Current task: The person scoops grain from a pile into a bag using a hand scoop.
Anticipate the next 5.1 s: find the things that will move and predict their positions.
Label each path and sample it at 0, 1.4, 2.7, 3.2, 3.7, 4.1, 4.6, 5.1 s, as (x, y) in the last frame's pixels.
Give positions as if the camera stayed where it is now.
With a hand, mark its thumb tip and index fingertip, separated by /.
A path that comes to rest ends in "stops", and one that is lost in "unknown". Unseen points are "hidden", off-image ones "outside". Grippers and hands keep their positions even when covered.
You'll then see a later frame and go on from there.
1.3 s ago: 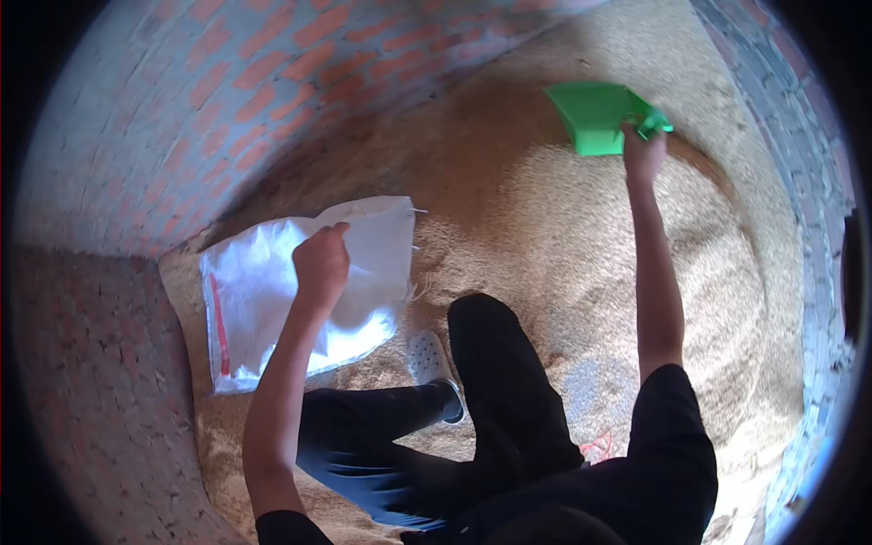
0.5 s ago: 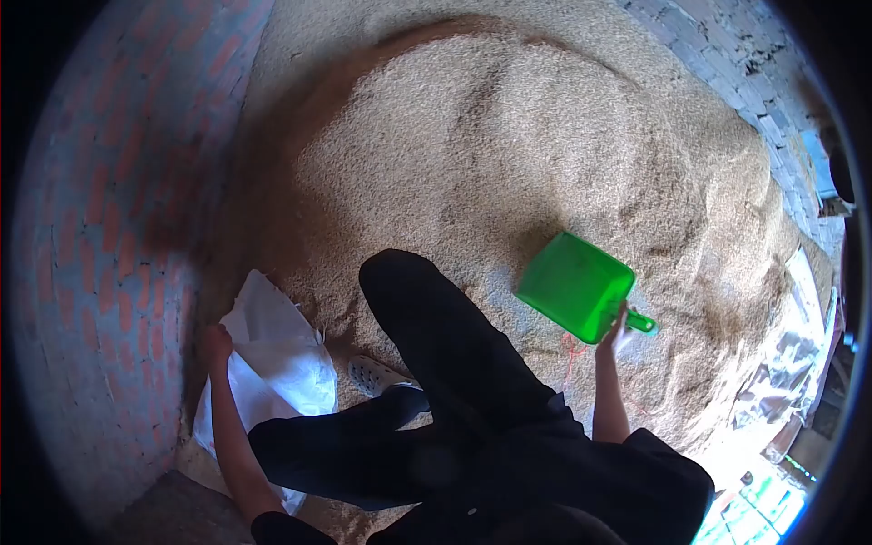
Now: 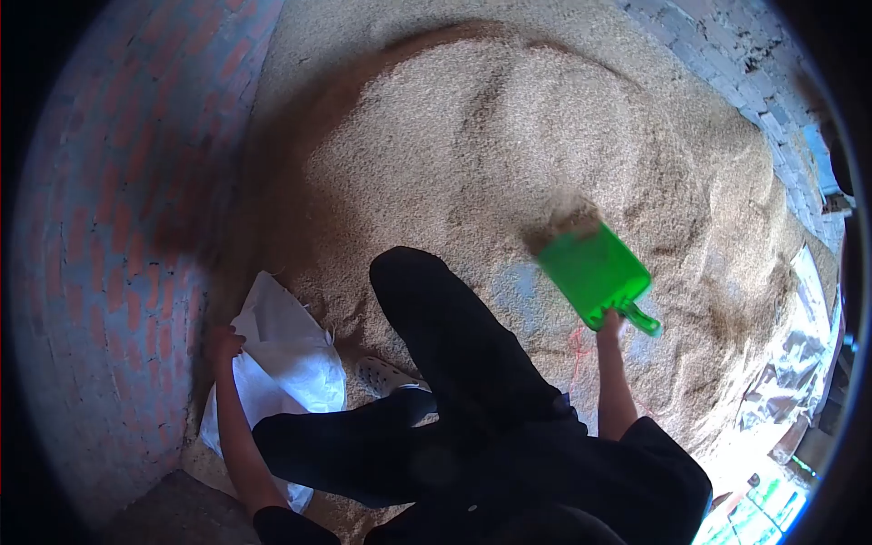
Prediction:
green plastic hand scoop: (597, 272) (281, 256) (564, 186) (487, 189) (370, 183) (253, 280) (446, 56) (481, 66)
white woven sack with red print: (277, 379) (254, 408) (258, 384) (253, 392) (258, 397) (250, 406) (256, 407) (255, 398)
left hand: (240, 337)/(236, 334) (244, 319)/(227, 303) (258, 318)/(245, 296) (261, 314)/(259, 309) (262, 316)/(254, 305) (250, 320)/(233, 305) (252, 324)/(250, 319) (236, 313)/(227, 304)
right hand: (605, 309)/(618, 299) (297, 263)/(278, 237) (558, 207)/(568, 207) (483, 217)/(491, 202) (380, 219)/(383, 195) (280, 299)/(252, 267) (478, 106)/(480, 104) (505, 92)/(504, 85)

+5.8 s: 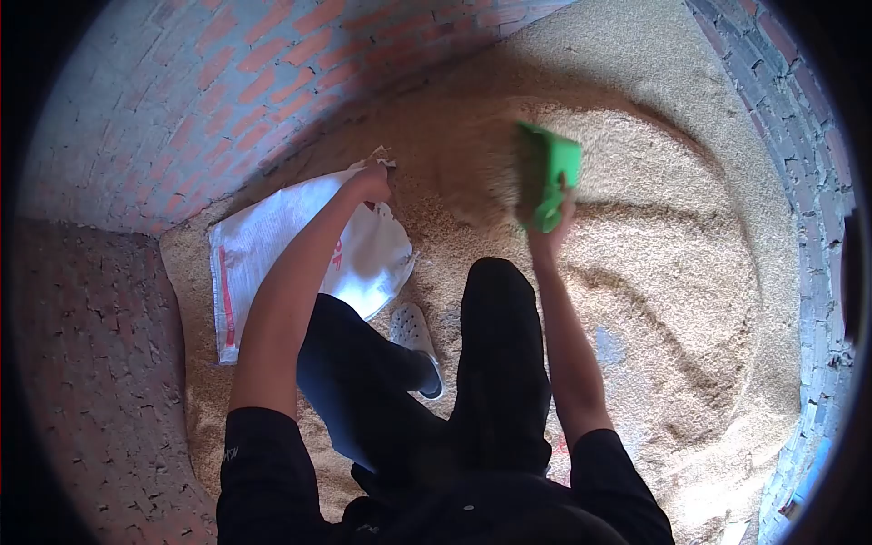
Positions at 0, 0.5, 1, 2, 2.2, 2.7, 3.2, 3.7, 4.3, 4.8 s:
green plastic hand scoop: (548, 172) (410, 175) (683, 341) (485, 186) (420, 181) (487, 171) (688, 398) (683, 336) (487, 208) (403, 180)
white woven sack with red print: (305, 255) (303, 259) (309, 257) (297, 262) (292, 260) (296, 265) (307, 254) (301, 256) (291, 261) (268, 266)
left hand: (382, 192)/(376, 177) (368, 191)/(362, 160) (377, 211)/(375, 167) (367, 202)/(359, 159) (373, 200)/(363, 157) (348, 208)/(346, 178) (349, 201)/(351, 170) (350, 203)/(352, 172) (348, 204)/(346, 171) (322, 212)/(320, 175)
right hand: (534, 201)/(561, 174) (426, 210)/(433, 170) (676, 371)/(679, 368) (489, 211)/(497, 198) (426, 213)/(434, 176) (516, 198)/(522, 186) (681, 417)/(684, 414) (677, 357)/(681, 347) (495, 229)/(493, 212) (417, 202)/(417, 182)

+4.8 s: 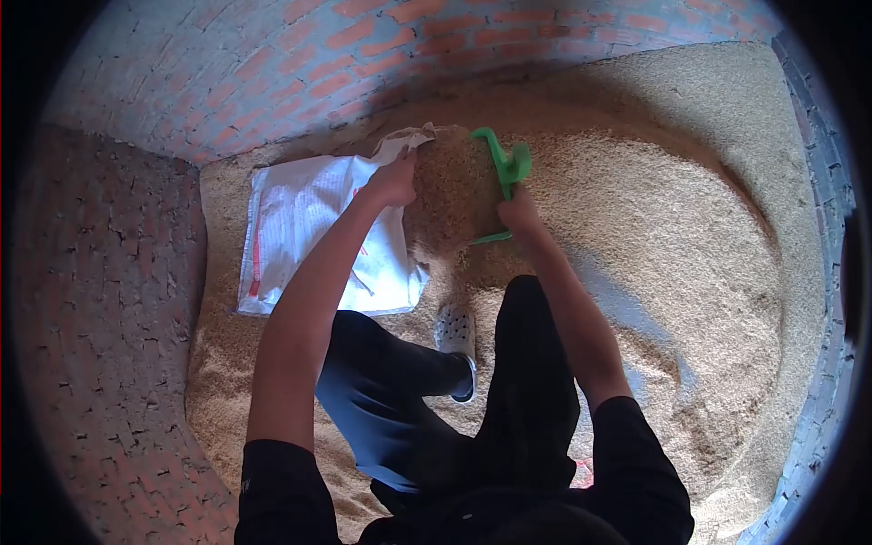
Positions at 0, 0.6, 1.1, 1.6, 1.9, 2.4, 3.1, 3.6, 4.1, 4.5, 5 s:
green plastic hand scoop: (497, 177) (511, 160) (368, 176) (404, 168) (516, 167) (577, 347) (514, 247) (570, 188) (630, 203) (769, 376) (682, 257)
white woven sack with red print: (330, 232) (316, 238) (320, 235) (317, 243) (326, 243) (339, 249) (332, 243) (336, 240) (349, 240) (354, 240) (347, 236)
left hand: (404, 188)/(410, 148) (370, 184)/(373, 147) (344, 176)/(343, 141) (353, 173)/(341, 135) (354, 182)/(344, 154) (311, 177)/(301, 158) (360, 192)/(359, 184) (384, 191)/(394, 165) (387, 181)/(389, 146) (387, 183)/(389, 138) (394, 182)/(392, 138)
right hand: (507, 206)/(509, 184) (514, 189)/(519, 162) (391, 210)/(378, 176) (450, 203)/(428, 171) (556, 219)/(559, 203) (585, 370)/(598, 364) (513, 270)/(523, 256) (560, 228)/(570, 209) (653, 249)/(657, 242) (753, 388)/(747, 401) (662, 273)/(669, 278)

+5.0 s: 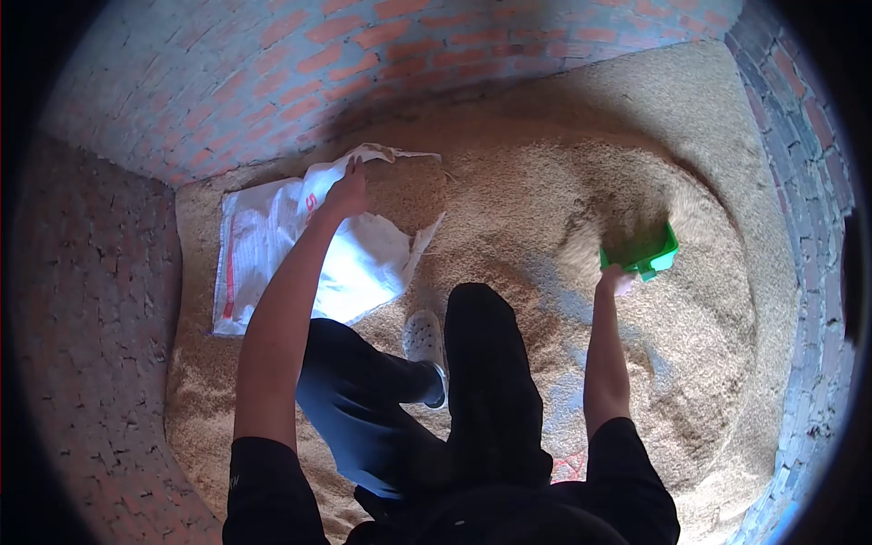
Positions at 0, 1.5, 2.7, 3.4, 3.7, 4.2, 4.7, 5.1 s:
green plastic hand scoop: (640, 251) (750, 337) (423, 181) (721, 337) (713, 413) (639, 300) (481, 195) (387, 161)
white woven sack with red print: (316, 248) (317, 252) (304, 251) (319, 253) (320, 253) (317, 252) (299, 251) (295, 254)
left hand: (358, 196)/(356, 156) (363, 197)/(359, 152) (366, 194)/(358, 150) (360, 202)/(355, 158) (361, 203)/(359, 160) (366, 205)/(364, 165) (360, 201)/(357, 160) (341, 198)/(321, 164)
right hand: (621, 268)/(630, 272) (730, 344)/(725, 358) (428, 233)/(436, 212) (701, 382)/(701, 388) (698, 420)/(698, 434) (626, 319)/(634, 320) (480, 227)/(488, 211) (426, 201)/(420, 165)

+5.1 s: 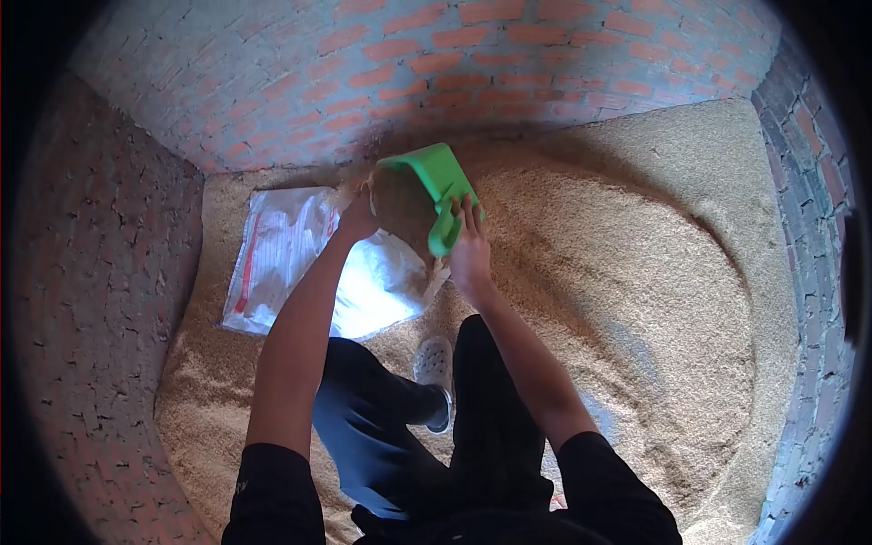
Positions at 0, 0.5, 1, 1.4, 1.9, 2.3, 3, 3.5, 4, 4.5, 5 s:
green plastic hand scoop: (432, 188) (623, 266) (649, 408) (650, 408) (643, 408) (570, 344) (538, 242) (438, 175) (545, 204) (688, 434) (665, 499)
white woven sack with red print: (324, 263) (335, 264) (345, 267) (348, 269) (346, 269) (343, 268) (325, 262) (316, 260) (338, 263) (357, 276) (375, 275)
left hand: (378, 217)/(363, 179) (382, 219)/(381, 182) (382, 218)/(382, 181) (383, 217)/(384, 180) (384, 219)/(383, 181) (387, 220)/(388, 182) (398, 217)/(394, 179) (379, 215)/(366, 178) (398, 215)/(394, 178) stops
right hand: (462, 232)/(462, 197) (635, 308)/(650, 301) (650, 446)/(671, 438) (650, 449)/(669, 439) (647, 446)/(668, 435) (567, 373)/(585, 364) (551, 270)/(567, 248) (474, 223)/(461, 190) (571, 261)/(583, 234) (670, 460)/(676, 474) (647, 512)/(641, 529)

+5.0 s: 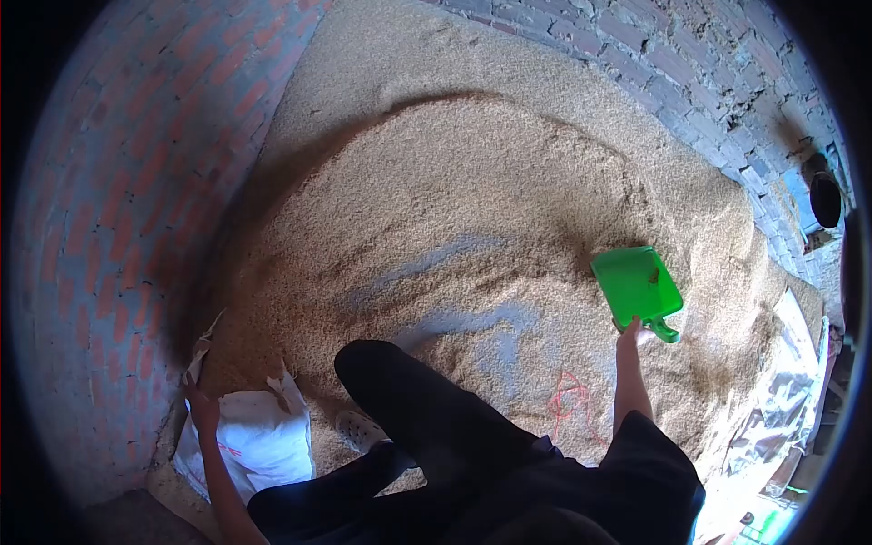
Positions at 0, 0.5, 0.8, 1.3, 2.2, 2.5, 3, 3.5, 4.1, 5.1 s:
green plastic hand scoop: (636, 286) (624, 286) (629, 282) (603, 230) (325, 299) (256, 325) (232, 355) (233, 351) (221, 352) (180, 371)
white woven sack with red print: (251, 439) (248, 438) (247, 440) (244, 447) (219, 473) (220, 476) (223, 482) (223, 487) (217, 489) (221, 475)
left hand: (214, 393)/(185, 373) (211, 399)/(183, 376) (214, 399)/(186, 378) (213, 401)/(185, 383) (208, 402)/(206, 407) (207, 399)/(206, 399) (215, 408)/(216, 406) (208, 403)/(200, 397) (182, 402)/(177, 400) (189, 384)/(186, 385)
right hand: (636, 313)/(651, 322) (612, 318)/(617, 319) (623, 316)/(627, 314) (589, 250)/(592, 257) (335, 315)/(335, 303) (278, 337)/(270, 325) (258, 369)/(254, 351) (251, 352)/(250, 339) (240, 349)/(242, 341) (190, 376)/(180, 360)

